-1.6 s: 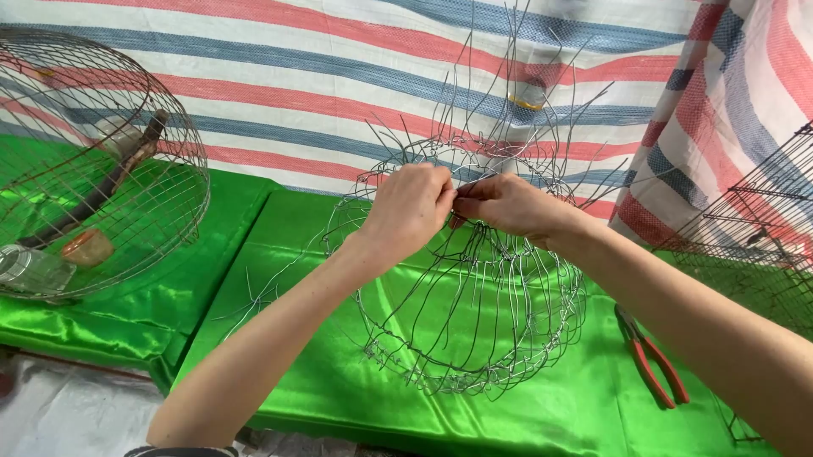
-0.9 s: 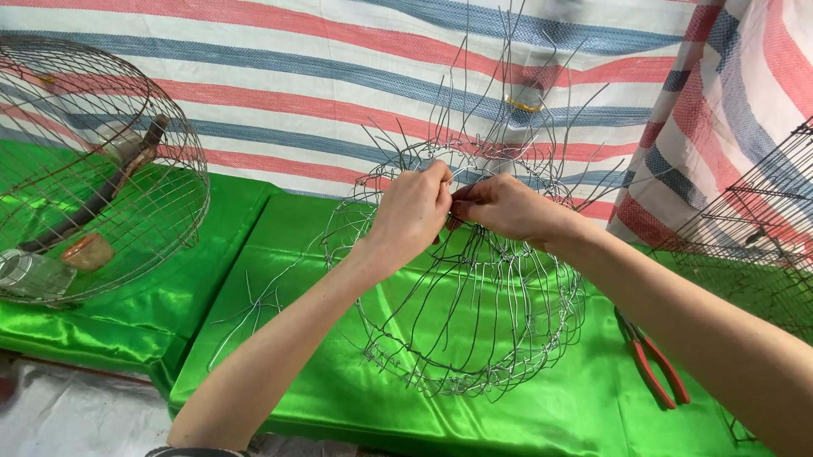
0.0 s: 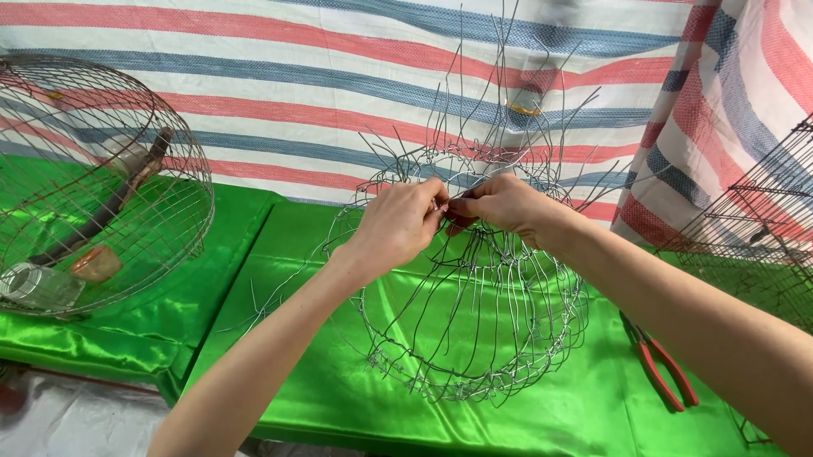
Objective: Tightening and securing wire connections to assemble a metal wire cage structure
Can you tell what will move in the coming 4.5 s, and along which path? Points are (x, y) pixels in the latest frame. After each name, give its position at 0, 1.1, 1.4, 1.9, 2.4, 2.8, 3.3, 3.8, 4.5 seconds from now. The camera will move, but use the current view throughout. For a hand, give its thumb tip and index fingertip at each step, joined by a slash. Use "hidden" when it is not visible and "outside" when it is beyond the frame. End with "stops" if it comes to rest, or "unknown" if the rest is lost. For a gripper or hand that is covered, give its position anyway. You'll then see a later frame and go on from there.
left hand: (436, 215)/(440, 210) (444, 216)/(445, 227) (447, 212)/(443, 223) (445, 210)/(445, 215) (437, 214)/(441, 220) (441, 216)/(447, 214) (440, 202)/(447, 211) (434, 220)/(442, 218) (436, 230)/(441, 218)
right hand: (446, 207)/(450, 213) (462, 206)/(463, 218) (488, 202)/(487, 174) (500, 179)/(505, 176) (486, 164)/(489, 159) (483, 164)/(480, 163) (479, 175)/(473, 175) (464, 209)/(469, 207) (447, 237)/(436, 249)

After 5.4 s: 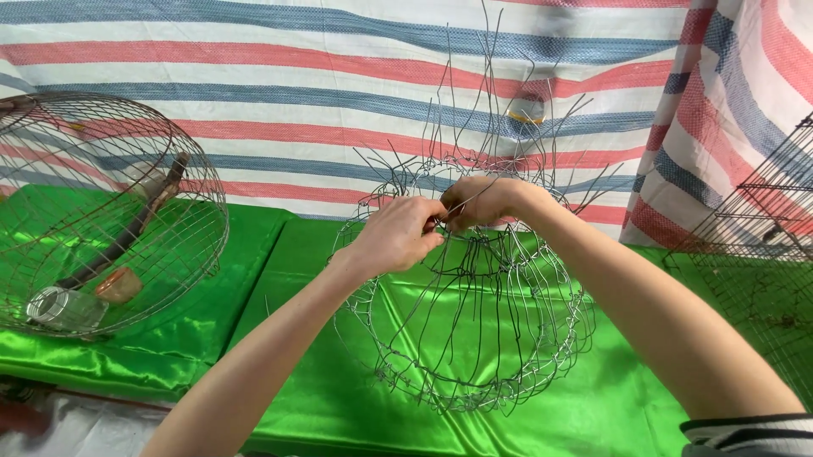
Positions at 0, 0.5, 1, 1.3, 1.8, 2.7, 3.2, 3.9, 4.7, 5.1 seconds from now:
left hand: (438, 240)/(443, 231) (435, 248)/(447, 224) (413, 296)/(410, 287) (431, 264)/(438, 254) (428, 267)/(435, 261) (428, 258)/(432, 254) (430, 257)/(430, 264) (424, 277)/(432, 262) (423, 279)/(430, 266) (423, 263)/(428, 264)
right hand: (452, 235)/(443, 227) (440, 247)/(446, 231) (434, 250)/(447, 232) (434, 250)/(448, 230) (441, 247)/(443, 229) (443, 248)/(439, 244) (440, 248)/(436, 245) (435, 244)/(438, 246) (428, 244)/(433, 249) (431, 238)/(431, 246)

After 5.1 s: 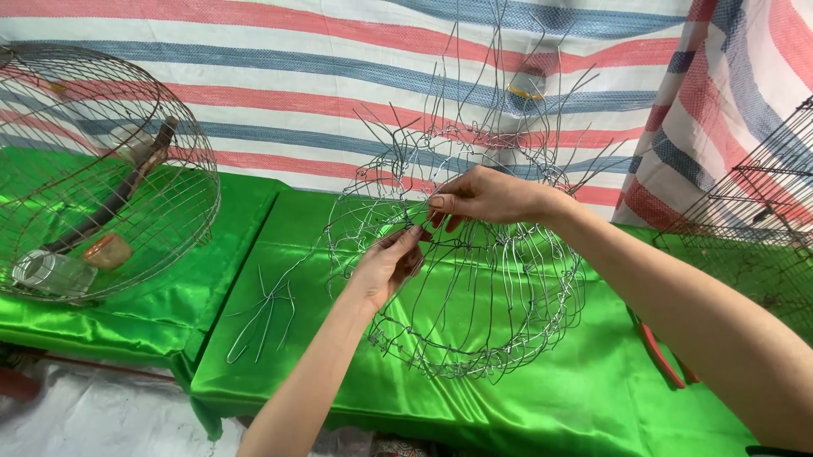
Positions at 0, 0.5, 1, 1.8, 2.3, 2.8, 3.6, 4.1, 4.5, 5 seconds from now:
left hand: (417, 233)/(422, 234) (422, 229)/(429, 230) (421, 229)/(434, 230) (426, 225)/(432, 231) (426, 221)/(435, 241) (433, 219)/(437, 237) (428, 217)/(437, 233) (427, 221)/(431, 230) (431, 221)/(433, 237) (434, 222)/(438, 244)
right hand: (426, 207)/(425, 216) (434, 204)/(435, 215) (434, 201)/(434, 209) (430, 206)/(441, 218) (434, 204)/(451, 220) (435, 206)/(438, 221) (437, 197)/(443, 217) (425, 203)/(456, 222) stops

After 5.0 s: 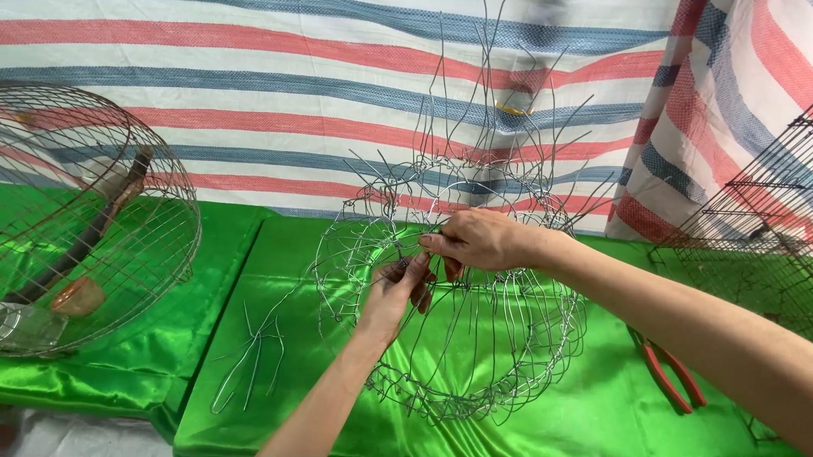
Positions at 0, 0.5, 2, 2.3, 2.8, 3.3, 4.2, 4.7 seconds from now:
unfinished silver wire cage frame: (453, 288) (453, 285) (470, 273) (462, 279) (458, 279) (460, 277) (451, 275) (459, 283)
left hand: (426, 258)/(431, 281) (414, 259)/(428, 273) (395, 309)/(399, 296) (400, 306)/(391, 298) (345, 323)/(341, 305) (349, 340)/(363, 330) (380, 306)/(398, 297) (344, 349)/(347, 340)
right hand: (426, 238)/(452, 261) (418, 238)/(443, 268) (611, 257)/(596, 260) (484, 247)/(481, 231) (445, 249)/(455, 244) (445, 247)/(449, 245) (430, 236)/(446, 257) (508, 251)/(495, 230)

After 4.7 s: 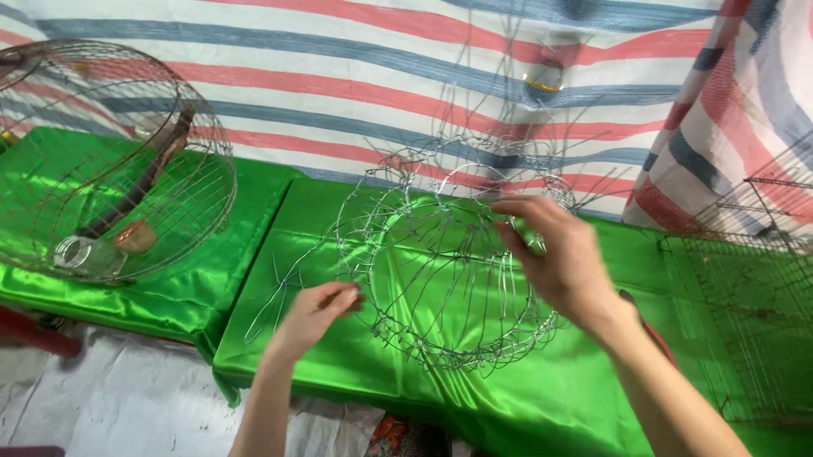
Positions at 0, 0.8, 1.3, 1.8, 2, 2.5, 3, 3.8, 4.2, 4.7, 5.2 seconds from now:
unfinished silver wire cage frame: (455, 251) (476, 247) (464, 247) (453, 244) (453, 244) (456, 243) (458, 244) stops
left hand: (357, 298)/(360, 291) (429, 220)/(426, 209) (409, 221)/(422, 213) (418, 212)/(421, 210) (417, 210)/(419, 210) (415, 207)/(416, 209) (425, 208)/(419, 211) (429, 194)/(423, 199) (429, 193)/(444, 185) (428, 192)/(457, 184) (440, 199)/(446, 204)
right hand: (500, 228)/(490, 209) (585, 260)/(578, 263) (468, 208)/(467, 197) (449, 206)/(443, 204) (448, 204)/(443, 207) (444, 192)/(451, 223) (447, 195)/(448, 215) (451, 193)/(447, 219) (448, 187)/(445, 214) stops

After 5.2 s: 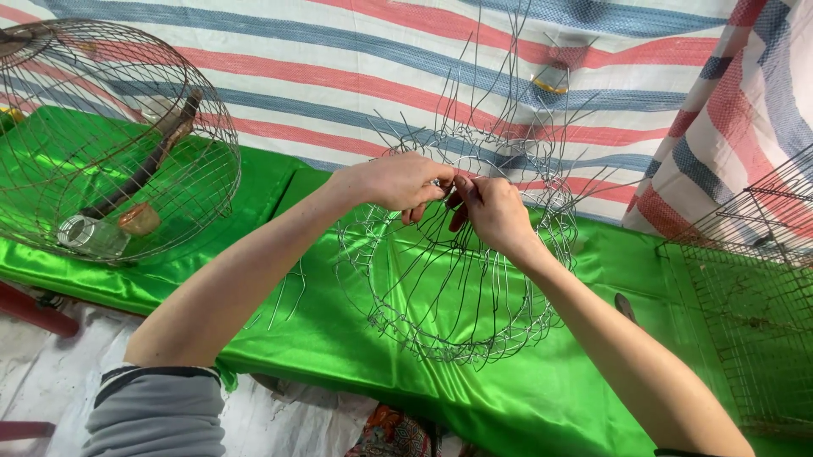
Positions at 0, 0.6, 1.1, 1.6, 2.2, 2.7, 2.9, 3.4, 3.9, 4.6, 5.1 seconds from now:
left hand: (441, 193)/(447, 198) (441, 184)/(443, 196) (438, 189)/(443, 203) (435, 184)/(443, 198) (436, 185)/(445, 195) (435, 186)/(441, 196) (432, 183)/(437, 193) (431, 179)/(441, 190) (430, 178)/(428, 197) (436, 183)/(448, 191) (438, 184)/(445, 191)
right hand: (449, 176)/(448, 210) (448, 177)/(448, 214) (479, 181)/(480, 188) (473, 173)/(485, 171) (529, 126)/(530, 144) (510, 125)/(530, 133) (506, 129)/(529, 133) (510, 150)/(504, 138) (498, 132)/(482, 138) (497, 151)/(488, 146) (491, 175)/(490, 170)

